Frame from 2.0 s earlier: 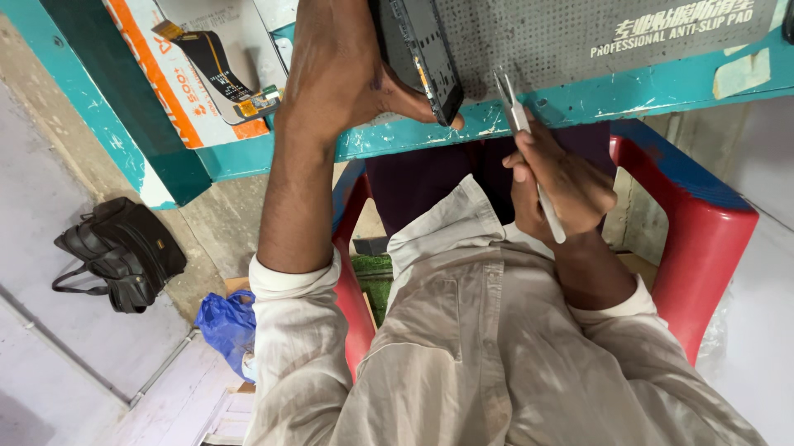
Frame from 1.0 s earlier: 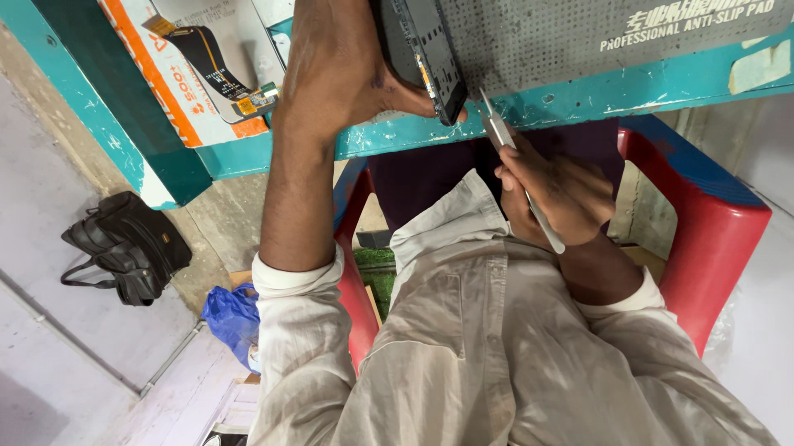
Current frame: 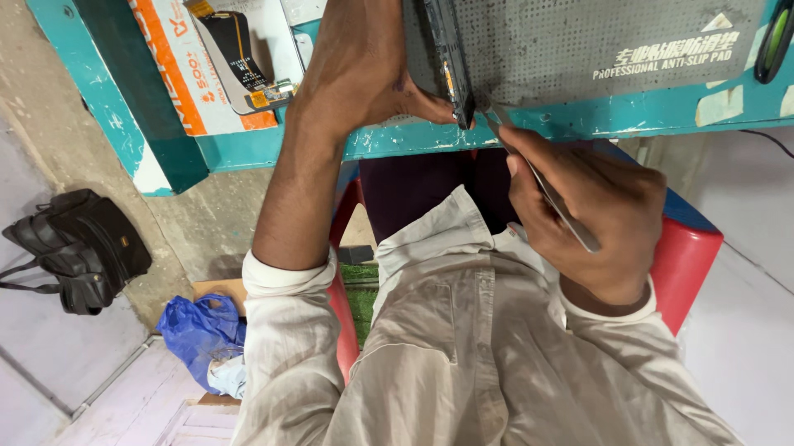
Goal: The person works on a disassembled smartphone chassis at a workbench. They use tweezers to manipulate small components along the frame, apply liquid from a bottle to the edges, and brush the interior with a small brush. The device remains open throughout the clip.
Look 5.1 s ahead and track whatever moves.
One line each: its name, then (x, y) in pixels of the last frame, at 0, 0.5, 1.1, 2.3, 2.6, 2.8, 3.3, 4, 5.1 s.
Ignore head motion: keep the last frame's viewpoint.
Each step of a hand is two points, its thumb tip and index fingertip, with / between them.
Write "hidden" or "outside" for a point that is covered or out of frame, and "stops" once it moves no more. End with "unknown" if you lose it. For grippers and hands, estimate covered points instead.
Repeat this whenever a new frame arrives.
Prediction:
black smartphone chassis: (447, 37) (452, 38) (445, 26) (442, 13) (435, 8) (438, 12) outside (422, 3) (425, 16)
metal tweezers: (540, 177) (518, 173) (512, 182) (517, 160) (518, 156) (515, 164) (510, 187) (495, 121) (476, 66)
left hand: (440, 122)/outside (450, 119)/outside (444, 120)/outside (444, 117)/outside (449, 119)/outside (443, 121)/outside (453, 140)/outside (453, 150)/outside (455, 153)/outside
right hand: (519, 153)/(513, 124) (501, 146)/(502, 114) (506, 162)/(506, 135) (504, 120)/(499, 89) (500, 119)/(496, 85) (499, 122)/(494, 91) (494, 146)/(484, 117) (482, 97)/(472, 58) (453, 24)/outside

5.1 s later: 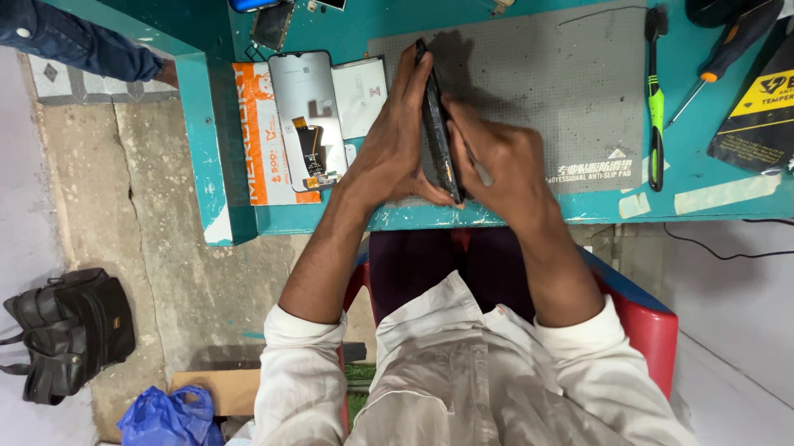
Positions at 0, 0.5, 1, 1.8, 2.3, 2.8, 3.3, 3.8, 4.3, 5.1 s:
black smartphone chassis: (438, 124) (437, 122) (437, 122) (437, 124) (424, 121) (420, 139) (428, 156) (435, 194) (439, 189) (442, 191)
metal tweezers: (469, 151) (473, 135) (475, 164) (473, 133) (530, 117) (502, 129) stops
green and black brush: (655, 102) (655, 102) (655, 102) (655, 102) (655, 102) (658, 79) (620, 99) (554, 111) (593, 175) (578, 178)
left hand: (453, 216)/(420, 59) (455, 214)/(421, 58) (457, 212)/(420, 56) (455, 213)/(421, 59) (449, 217)/(388, 55) (436, 244)/(377, 78) (440, 258)/(381, 100) (426, 304)/(404, 123) (418, 301)/(404, 122) (423, 306)/(405, 134)
right hand: (456, 126)/(450, 101) (458, 119)/(452, 94) (458, 131)/(451, 104) (447, 101)/(445, 70) (529, 117)/(524, 85) (666, 69)/(710, 46) (637, 125)/(607, 84) (539, 103)/(503, 106) (535, 169)/(505, 179) (525, 182)/(490, 182)

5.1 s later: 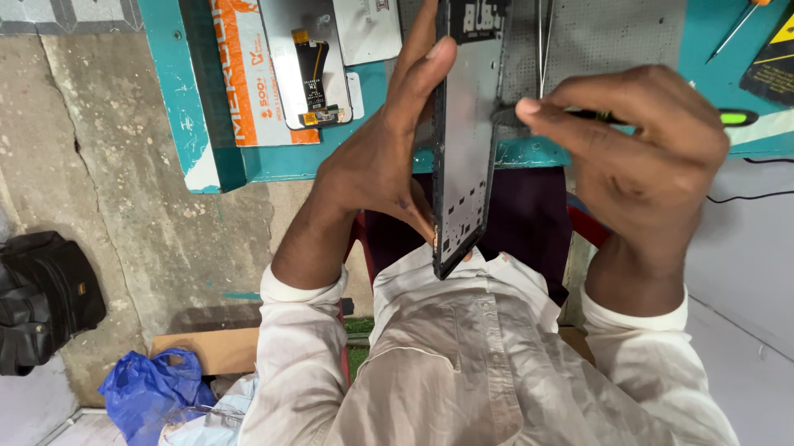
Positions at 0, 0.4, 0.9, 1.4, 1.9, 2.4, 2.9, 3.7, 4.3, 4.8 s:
black smartphone chassis: (469, 130) (470, 129) (451, 124) (407, 115) (488, 94) (496, 89) (503, 112) (490, 117) (484, 121) (482, 124)
green and black brush: (620, 118) (597, 195) (601, 172) (570, 197) (656, 184) (663, 173) (638, 170) (617, 176) (616, 176) (606, 185)
left hand: (435, 263)/(435, 52) (445, 255)/(438, 60) (447, 240)/(411, 41) (438, 138)/(295, 60) (484, 239)/(343, 95) (453, 122)/(387, 42) (462, 132)/(405, 65) (444, 125)/(410, 37) (442, 132)/(410, 51) (442, 132)/(412, 52)
right hand: (565, 121)/(533, 117) (549, 194)/(516, 189) (542, 179)/(529, 183) (515, 200)/(520, 159) (608, 145)/(596, 145) (611, 130)/(619, 131) (587, 128)/(599, 128) (579, 127)/(590, 132) (569, 131)/(579, 146) (566, 134)/(568, 135)

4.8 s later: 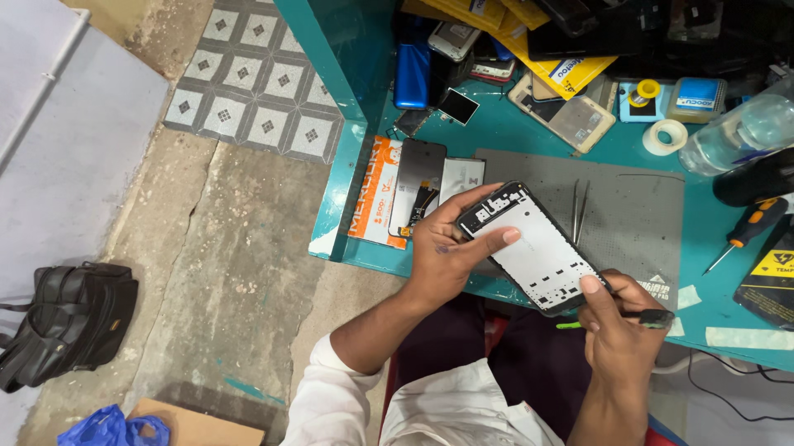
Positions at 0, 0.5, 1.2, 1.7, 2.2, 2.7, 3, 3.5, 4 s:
black smartphone chassis: (531, 249) (344, 235) (96, 327) (497, 262) (524, 249) (525, 243) (559, 236) (520, 237) (512, 245)
green and black brush: (618, 322) (643, 330) (633, 328) (625, 342) (610, 324) (601, 315) (616, 314) (571, 302) (563, 295)
left hand: (512, 234)/(502, 189) (357, 280)/(330, 271) (156, 388)/(139, 395) (459, 251)/(447, 219) (531, 232)/(517, 195) (535, 228)/(522, 190) (545, 283)/(523, 174) (524, 322)/(497, 166) (520, 320)/(479, 184)
right hand: (588, 281)/(589, 282) (615, 288)/(620, 266) (609, 288)/(606, 272) (593, 324)/(593, 279) (572, 284)/(572, 279) (569, 282)/(567, 279) (595, 284)/(582, 286) (555, 287)/(540, 296) (548, 293)/(535, 300)

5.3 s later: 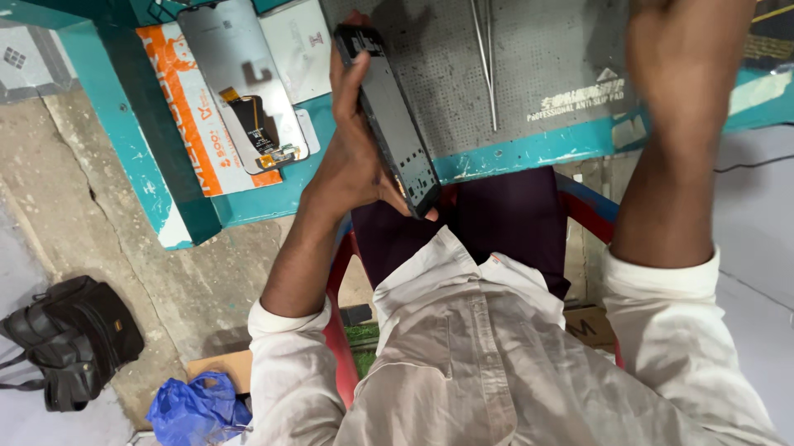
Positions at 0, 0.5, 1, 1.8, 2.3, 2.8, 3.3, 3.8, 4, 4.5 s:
black smartphone chassis: (391, 121) (404, 110) (410, 95) (411, 101) (415, 103) (415, 102) (413, 97) stops
metal tweezers: (486, 59) (488, 36) (557, 65) (531, 134) (498, 143) (494, 151) (485, 150) (481, 141) (468, 100) (462, 91)
left hand: (431, 226)/(359, 62) (439, 197)/(379, 50) (444, 195)/(375, 31) (447, 185)/(389, 41) (445, 179)/(387, 47) (442, 168)/(388, 49) (448, 183)/(383, 41) (445, 180)/(379, 41) (444, 177)/(376, 37) (445, 186)/(379, 25)
right hand: (650, 3)/outside (502, 61)/(509, 39) (558, 93)/(587, 41) (478, 125)/(492, 102) (472, 140)/(473, 116) (469, 140)/(468, 116) (455, 129)/(452, 105) (449, 119)/(446, 99) (438, 86)/(433, 64) (428, 75)/(422, 49)

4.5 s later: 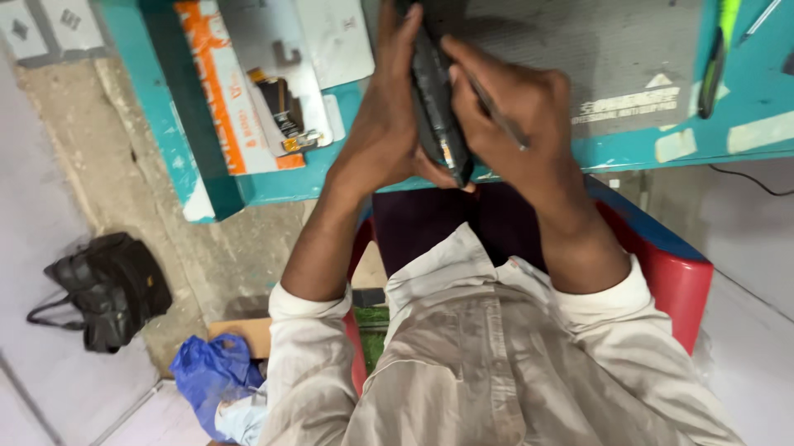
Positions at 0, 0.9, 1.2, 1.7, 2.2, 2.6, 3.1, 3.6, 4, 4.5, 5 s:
black smartphone chassis: (435, 94) (427, 95) (431, 94) (433, 96) (433, 100) (386, 122) (350, 194) (392, 206) (386, 294) outside (433, 373)
metal tweezers: (486, 102) (510, 193) (497, 131) (523, 216) (537, 219) (613, 98) (478, 122) stops
green and black brush: (725, 27) (725, 27) (725, 27) (725, 27) (725, 27) (725, 27) (725, 27) (725, 27) outside outside (708, 297)
left hand: (461, 192)/(399, 19) (460, 187)/(393, 29) (452, 183)/(395, 35) (460, 183)/(403, 38) (454, 186)/(404, 45) (445, 168)/(282, 105) (232, 266)/(183, 158) (278, 253)/(258, 100) (336, 310)/(274, 153) outside/(357, 330) (445, 443)/(344, 409)
right hand: (450, 78)/(446, 49) (478, 155)/(473, 131) (472, 106)/(465, 82) (491, 186)/(488, 159) (507, 199)/(505, 171) (586, 97)/(625, 69) (526, 194)/(513, 165) (522, 207)/(538, 213) outside (792, 5)/outside (672, 194)/(643, 202)

